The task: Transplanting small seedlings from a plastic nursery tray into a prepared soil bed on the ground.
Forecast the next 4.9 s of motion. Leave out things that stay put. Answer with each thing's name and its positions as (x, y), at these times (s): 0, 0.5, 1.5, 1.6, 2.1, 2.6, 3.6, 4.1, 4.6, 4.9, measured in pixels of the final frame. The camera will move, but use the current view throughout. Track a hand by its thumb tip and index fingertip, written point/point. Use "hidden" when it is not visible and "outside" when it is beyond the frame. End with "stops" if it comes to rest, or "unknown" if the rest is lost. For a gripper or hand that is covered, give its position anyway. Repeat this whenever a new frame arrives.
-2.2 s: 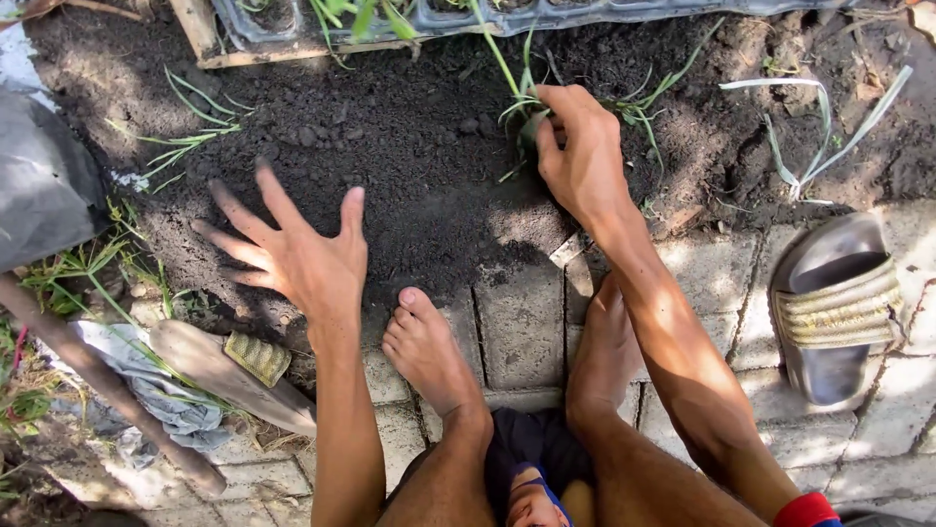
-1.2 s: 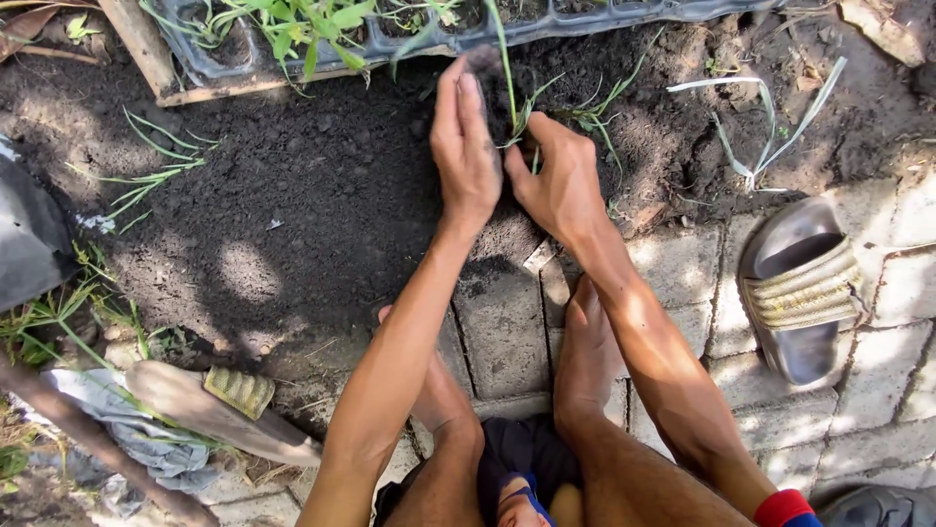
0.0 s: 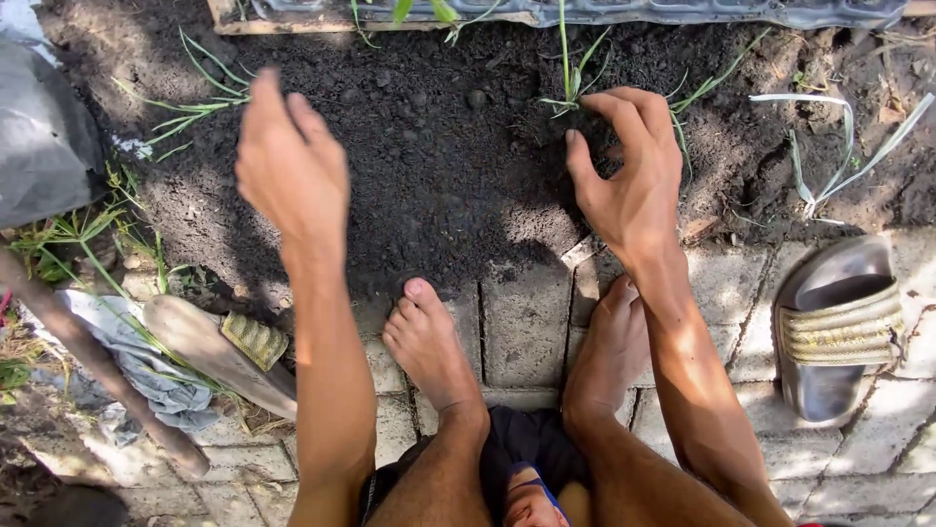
small thin green seedling: (190, 114) (324, 129) (511, 109) (520, 109) (528, 112) (536, 127) (493, 135) stops
green seedling with several narrow leaves: (214, 73) (214, 73) (214, 73) (214, 73) (214, 73) (214, 73) (214, 73) (230, 80) (417, 133) (403, 154)
left hand: (300, 106)/(282, 76) (339, 150)/(338, 111) (254, 163)/(189, 155) (269, 161)/(224, 152) (469, 133)/(456, 96) (528, 70)/(553, 44) (315, 146)/(307, 117) (305, 109)/(304, 77) (436, 130)/(425, 72) (305, 109)/(269, 69)
right hand: (574, 134)/(586, 100) (505, 172)/(509, 140) (513, 132)/(504, 109) (518, 128)/(511, 106) (524, 131)/(518, 110) (535, 142)/(535, 117) (509, 130)/(513, 94) (474, 135)/(496, 65) (512, 128)/(542, 83) (454, 232)/(461, 212)

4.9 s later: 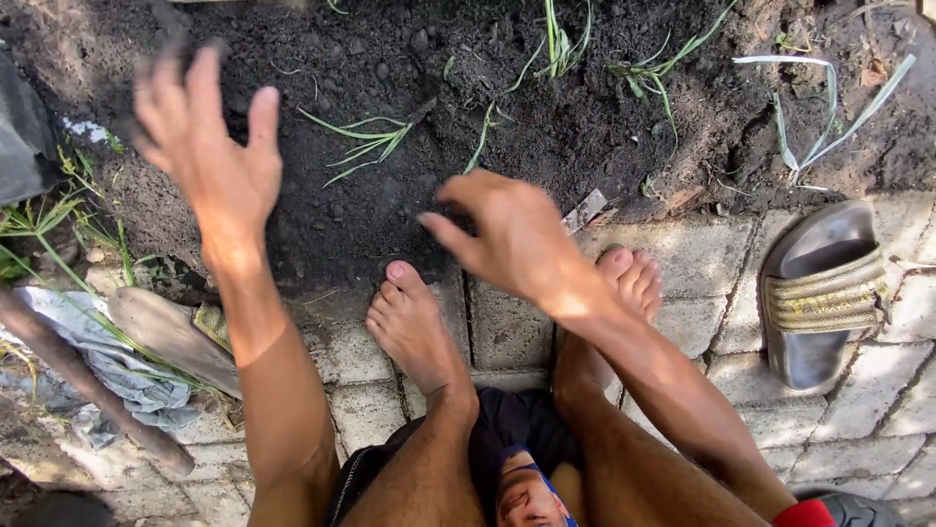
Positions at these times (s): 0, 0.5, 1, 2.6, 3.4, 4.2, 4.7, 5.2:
green seedling with several narrow leaves: (377, 139) (369, 161) (382, 185) (365, 91) (341, 97) (365, 100) (353, 108) (353, 108)
left hand: (270, 93)/(227, 49) (297, 104)/(278, 66) (410, 157)/(399, 128) unknown
right hand: (434, 220)/(440, 199) (429, 182)/(425, 175) (419, 218)/(409, 199) (395, 113)/(384, 96) (398, 151)/(366, 87) (413, 136)/(389, 84) (464, 102)/(456, 75) (415, 269)/(403, 145)

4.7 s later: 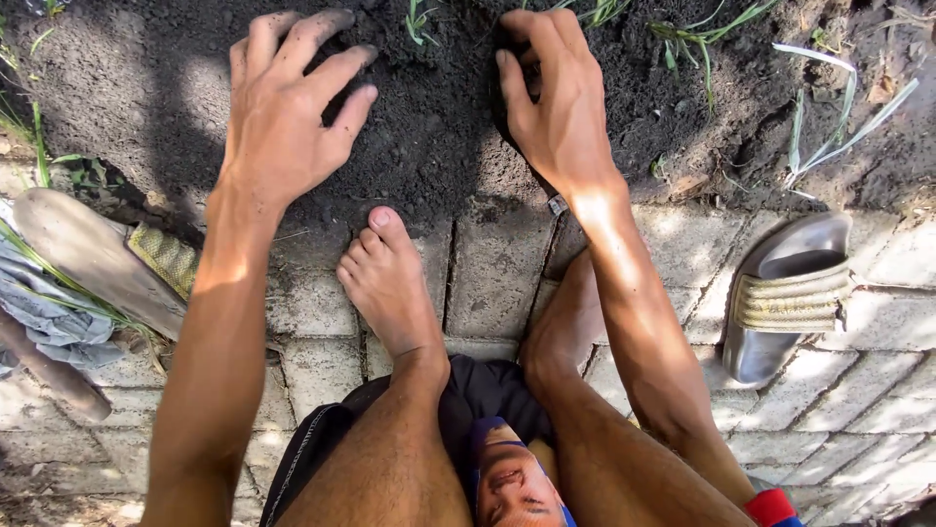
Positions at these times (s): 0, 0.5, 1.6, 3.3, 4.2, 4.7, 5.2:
green seedling with several narrow leaves: (418, 23) (418, 23) (418, 23) (418, 23) (406, 22) (436, 18) (403, 1)
left hand: (370, 97)/(370, 54) (345, 227)/(315, 78) (375, 112)/(334, 8) (338, 0)/outside (409, 131)/(403, 68) (417, 137)/(416, 68) (384, 116)/(373, 86)
right hand: (502, 61)/(502, 27) (405, 241)/(417, 100) (438, 119)/(441, 83) (403, 70)/outside (423, 56)/(414, 25) (436, 38)/(429, 22) outside

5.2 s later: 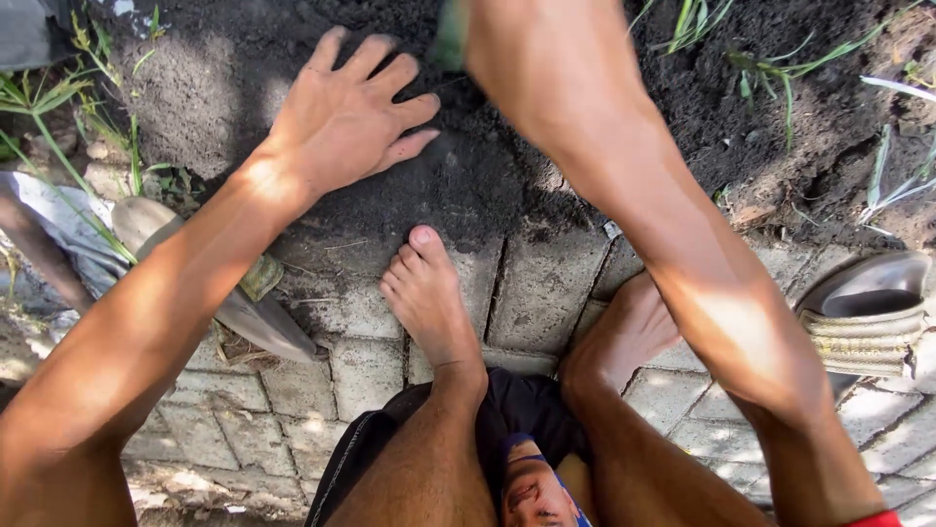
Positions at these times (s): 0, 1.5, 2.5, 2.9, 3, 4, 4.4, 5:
green seedling with a long thick stem: (690, 23) (690, 23) (690, 23) (693, 28) (686, 28) outside stops
small thin green seedling: hidden (608, 41) (658, 30) (688, 37) (683, 35) hidden hidden hidden
green seedling with several narrow leaves: (450, 37) hidden outside stops
green seedling with bent drooping leaves: (775, 72) (775, 72) (775, 72) (775, 72) (775, 72) (775, 72) (776, 76) (866, 75)
left hand: (426, 129)/(416, 99) (482, 180)/(472, 129) (573, 162)/(604, 97) (582, 179)/(620, 108) (618, 173)/(640, 101) (518, 145)/(525, 114) (638, 150)/(705, 59) (688, 155)/(701, 112)
right hand: (485, 14)/(474, 5) (585, 75)/(591, 60) (628, 69)/(640, 52) (653, 82)/(662, 70) (649, 81)/(661, 66) (450, 86)/outside (701, 101)/(718, 95) (798, 84)/(807, 90)

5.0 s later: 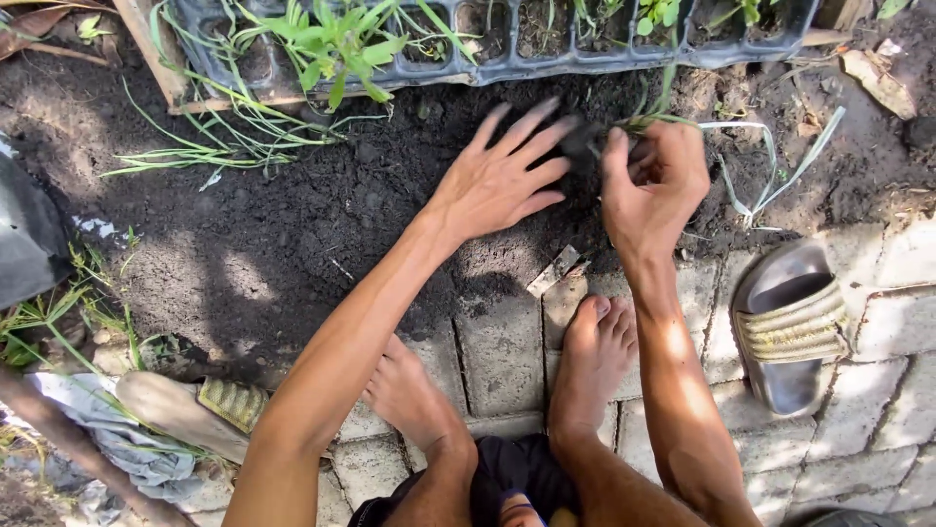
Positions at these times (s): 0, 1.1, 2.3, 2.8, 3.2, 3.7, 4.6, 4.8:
green seedling with a long thick stem: (271, 124) (271, 124) (271, 124) (271, 124) (271, 124) (271, 124) (271, 124) (221, 134)
green seedling with bent drooping leaves: (651, 117) (620, 117) (582, 114) (604, 122) (628, 121) (627, 157) (635, 161) (635, 161)
left hand: (564, 200)/(562, 163) (463, 213)/(462, 173) (322, 249)/(262, 194) (295, 251)/(257, 203) (528, 213)/(525, 152) (565, 174)/(579, 101) (472, 174)/(447, 128) (336, 162)/(315, 134)
right hand: (622, 127)/(631, 130) (596, 135)/(604, 135) (556, 146)/(565, 140) (571, 145)/(573, 138) (591, 140)/(598, 134) (596, 165)/(597, 147) (594, 193)/(652, 125) (573, 209)/(618, 159)

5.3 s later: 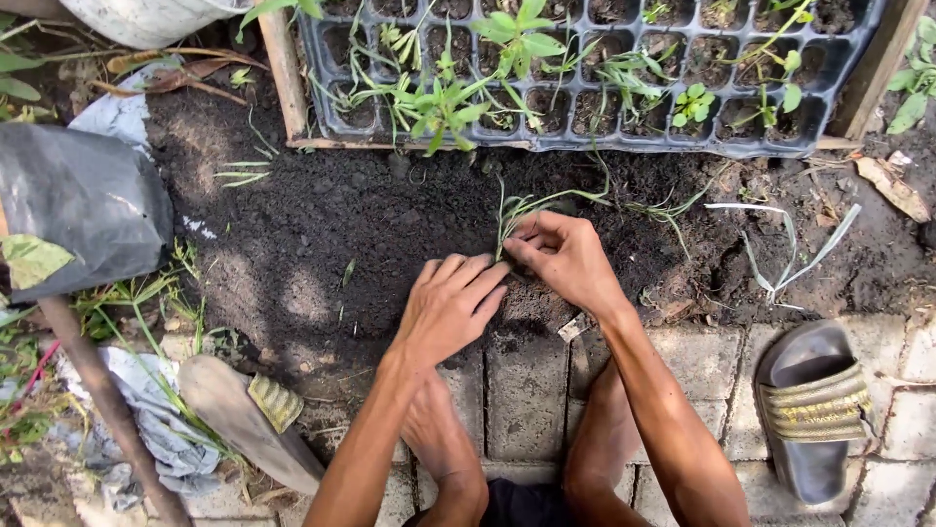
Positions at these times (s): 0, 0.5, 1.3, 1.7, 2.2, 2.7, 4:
green seedling with a long thick stem: (515, 217) (496, 210) (530, 292) (505, 226) (514, 204) (525, 219) (541, 206)
left hand: (501, 287)/(507, 271) (465, 290)/(466, 261) (334, 356)/(333, 357) (350, 291)/(296, 270) (351, 256)/(294, 238) (357, 261)/(307, 240) (518, 246)/(534, 198)
right hand: (509, 251)/(509, 229) (502, 246)/(496, 232) (508, 336)/(511, 304) (487, 248)/(490, 238) (493, 221)/(495, 209) (508, 232)/(511, 220) (523, 230)/(528, 220)

